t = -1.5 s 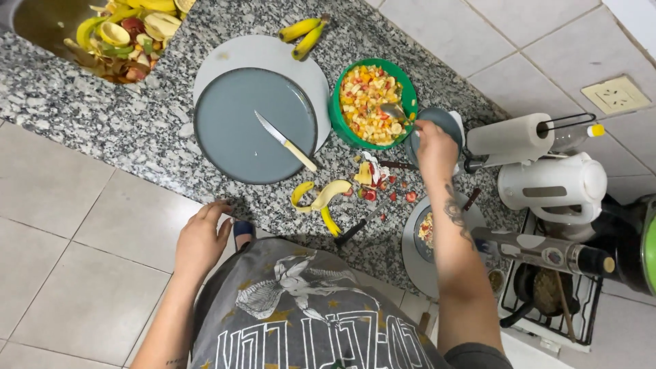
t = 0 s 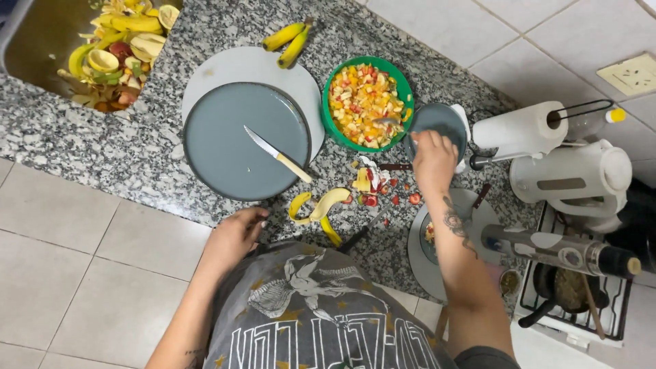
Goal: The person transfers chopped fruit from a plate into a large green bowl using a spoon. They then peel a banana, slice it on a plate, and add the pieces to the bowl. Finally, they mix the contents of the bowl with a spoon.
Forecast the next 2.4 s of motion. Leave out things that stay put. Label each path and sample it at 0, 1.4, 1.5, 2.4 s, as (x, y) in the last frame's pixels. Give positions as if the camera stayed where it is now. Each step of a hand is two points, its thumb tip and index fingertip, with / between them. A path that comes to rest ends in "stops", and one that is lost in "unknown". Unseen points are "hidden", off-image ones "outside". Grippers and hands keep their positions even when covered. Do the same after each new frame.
metal spoon: (396, 124) (402, 110) (397, 102) (395, 105)
left hand: (264, 227)/(270, 217) (332, 117)/(321, 107) (330, 118)/(319, 106) (339, 134)/(315, 119)
right hand: (422, 143)/(414, 141) (411, 115)/(406, 111) (422, 114)/(416, 113) (401, 122)/(390, 116)

